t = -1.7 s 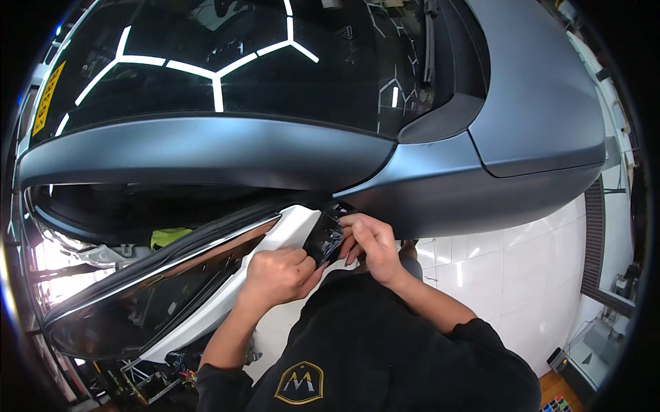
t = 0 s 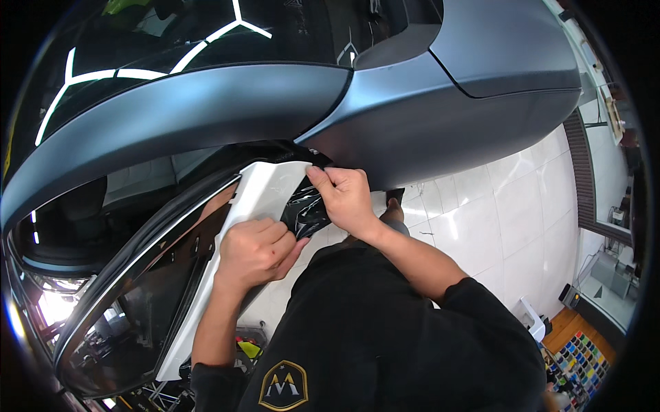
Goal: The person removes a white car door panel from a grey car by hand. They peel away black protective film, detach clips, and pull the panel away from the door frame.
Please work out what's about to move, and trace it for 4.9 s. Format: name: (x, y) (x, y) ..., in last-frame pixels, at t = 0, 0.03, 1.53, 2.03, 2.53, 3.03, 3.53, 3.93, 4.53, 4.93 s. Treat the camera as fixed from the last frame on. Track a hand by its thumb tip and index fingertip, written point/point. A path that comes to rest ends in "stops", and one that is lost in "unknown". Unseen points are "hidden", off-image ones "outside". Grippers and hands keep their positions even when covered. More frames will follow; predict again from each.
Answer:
black vinyl wrap film: (304, 211) (304, 211) (301, 234) (302, 241) (274, 250) (234, 290) (228, 314) stops
left hand: (300, 240)/(282, 249) (298, 241)/(280, 249) (276, 244)/(273, 241) (271, 241)/(265, 238) (303, 292)/(308, 290) (228, 269)/(249, 281) (244, 294)/(256, 299) (269, 271)/(263, 269) (287, 278)/(279, 280) (283, 290)/(274, 289)
right hand: (305, 167)/(325, 194) (307, 168)/(325, 195) (324, 194)/(325, 206) (332, 194)/(346, 216) (360, 164)/(341, 181) (320, 290)/(343, 274) (275, 261)/(271, 255) (264, 273)/(278, 258) (283, 283)/(287, 270) (258, 277)/(271, 268)

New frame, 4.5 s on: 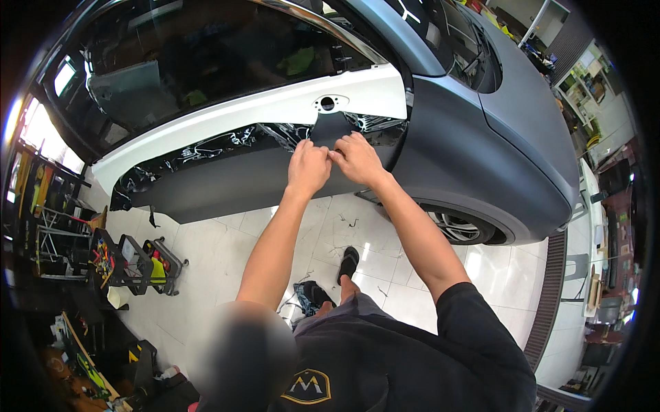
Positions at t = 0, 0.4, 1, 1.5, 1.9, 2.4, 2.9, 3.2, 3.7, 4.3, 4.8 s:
black vinyl wrap film: (266, 142) (266, 140) (266, 142) (270, 137) (272, 148) (263, 144) (228, 140) (225, 132) (234, 132) (212, 162) (175, 166)
left hand: (331, 157)/(323, 156) (327, 156)/(322, 151) (304, 120)/(316, 125) (308, 122)/(317, 133) (299, 141)/(308, 156) (306, 151)/(319, 149) (312, 148)/(318, 148) (239, 210)/(251, 205) (135, 224)/(138, 221) (141, 205)/(144, 212) (137, 206)/(140, 209)
right hand: (333, 150)/(339, 150) (322, 136)/(326, 146) (319, 158)/(326, 158) (321, 153)/(328, 159) (331, 133)/(333, 148) (295, 136)/(309, 151) (303, 126)/(310, 126) (298, 127)/(313, 141) (308, 137)/(319, 145) (315, 141)/(325, 145) (222, 201)/(228, 196)

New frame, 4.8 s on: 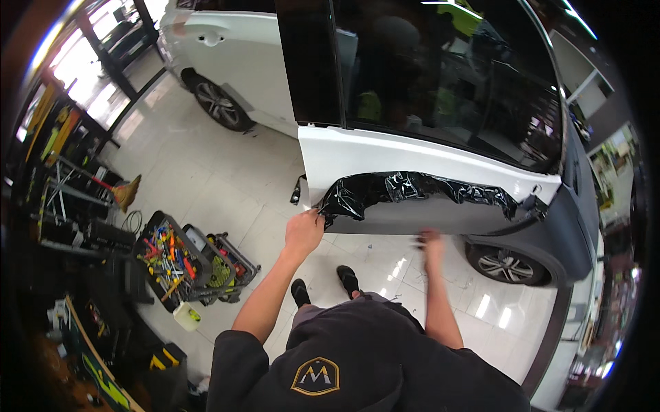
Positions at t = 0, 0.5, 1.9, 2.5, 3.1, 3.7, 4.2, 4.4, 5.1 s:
black vinyl wrap film: (412, 190) (421, 183) (413, 179) (428, 182) (435, 182) (423, 183) (430, 181) (433, 183) (440, 184)
white car door: (428, 157) (428, 157) (426, 142) (429, 148) (433, 152) (431, 151) (434, 149) (435, 149) (432, 144)
left hand: (317, 217)/(313, 221) (289, 183)/(285, 185) (297, 130)/(302, 137) (293, 128)/(294, 134) (295, 129)/(298, 134) (301, 131)/(314, 135) (300, 131)/(313, 134) (302, 131)/(311, 135) (288, 131)/(286, 140)
right hand: (424, 234)/(423, 228) (297, 197)/(313, 214) (336, 224)/(337, 224) (333, 242)/(343, 228) (316, 190)/(335, 193) (334, 193)/(331, 197) (327, 187)/(337, 204) (325, 187)/(341, 200) (358, 218)/(362, 232)

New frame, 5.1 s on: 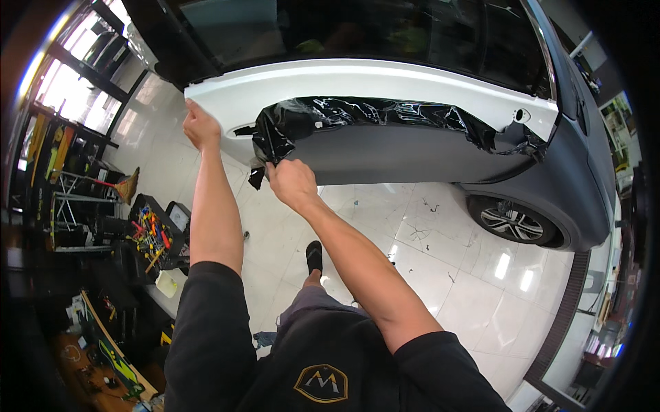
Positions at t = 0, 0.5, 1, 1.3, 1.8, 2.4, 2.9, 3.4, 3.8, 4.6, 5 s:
black vinyl wrap film: (366, 113) (351, 112) (334, 118) (320, 124) (328, 121) (423, 115) (369, 99) (348, 106) (352, 124) (357, 124) (343, 127)
white car door: (382, 78) (375, 72) (370, 71) (359, 73) (348, 76) (430, 86) (375, 71) (382, 65) (384, 69) (373, 77) (366, 76)
left hand: (189, 99)/(202, 106) (194, 96)/(206, 104) (198, 97)/(211, 102) (204, 95)/(219, 101) (204, 96)/(224, 101) (257, 77)/(258, 67) (258, 71)/(263, 63) (260, 70)/(263, 62) (260, 71)/(263, 62) (272, 80)/(271, 69) (270, 80)/(269, 69)
right hand: (269, 165)/(282, 180) (288, 173)/(301, 187) (324, 154)/(351, 150) (288, 128)/(313, 135) (296, 125)/(291, 125) (283, 126)/(284, 124) (276, 119)/(279, 129) (298, 151)/(295, 168) (314, 177)/(312, 196) (371, 115)/(365, 112) (345, 107)/(334, 113)

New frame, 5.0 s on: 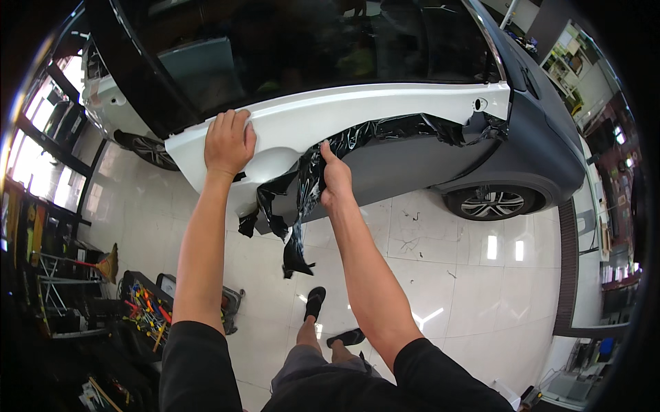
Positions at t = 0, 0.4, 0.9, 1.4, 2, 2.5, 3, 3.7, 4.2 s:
black vinyl wrap film: (325, 160) (340, 157) (348, 154) (350, 157) (343, 163) (350, 162) (389, 166) (397, 156) (402, 155)
white car door: (340, 105) (351, 105) (361, 101) (362, 109) (345, 111) (351, 112) (358, 110) (378, 110) (382, 118)
left hand: (248, 126)/(245, 115) (244, 124)/(243, 113) (232, 121)/(232, 110) (237, 126)/(235, 114) (248, 126)/(245, 115) (246, 117)/(238, 114) (239, 115)/(231, 110) (233, 118)/(226, 113) (234, 134)/(228, 128)
right hand: (324, 140)/(312, 148) (326, 159)/(322, 168) (325, 172)/(324, 189) (328, 179)/(334, 191) (336, 170)/(330, 168) (346, 162)/(329, 175) (384, 211)/(383, 231) (397, 241)/(388, 248) (428, 138)/(419, 145)

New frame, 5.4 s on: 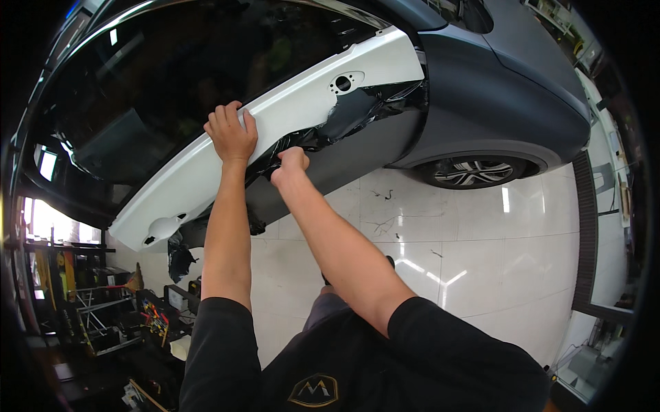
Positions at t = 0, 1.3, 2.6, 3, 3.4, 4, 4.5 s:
black vinyl wrap film: (284, 152) (280, 188) (292, 169) (302, 169) (302, 169) (296, 171) (319, 156)
white car door: (258, 124) (255, 131) (251, 140) (274, 132) (280, 134) (269, 135) (266, 127)
left hand: (246, 111)/(239, 104) (242, 105)/(235, 105) (235, 174)/(228, 151) (236, 173)/(233, 152) (244, 175)/(243, 154) (246, 173)/(246, 155) (326, 119)/(315, 124)
right hand: (283, 149)/(281, 143) (282, 176)/(285, 176) (284, 180)/(284, 179) (342, 199)/(338, 199) (354, 145)/(358, 162) (325, 133)/(338, 149) (319, 153)/(337, 154)

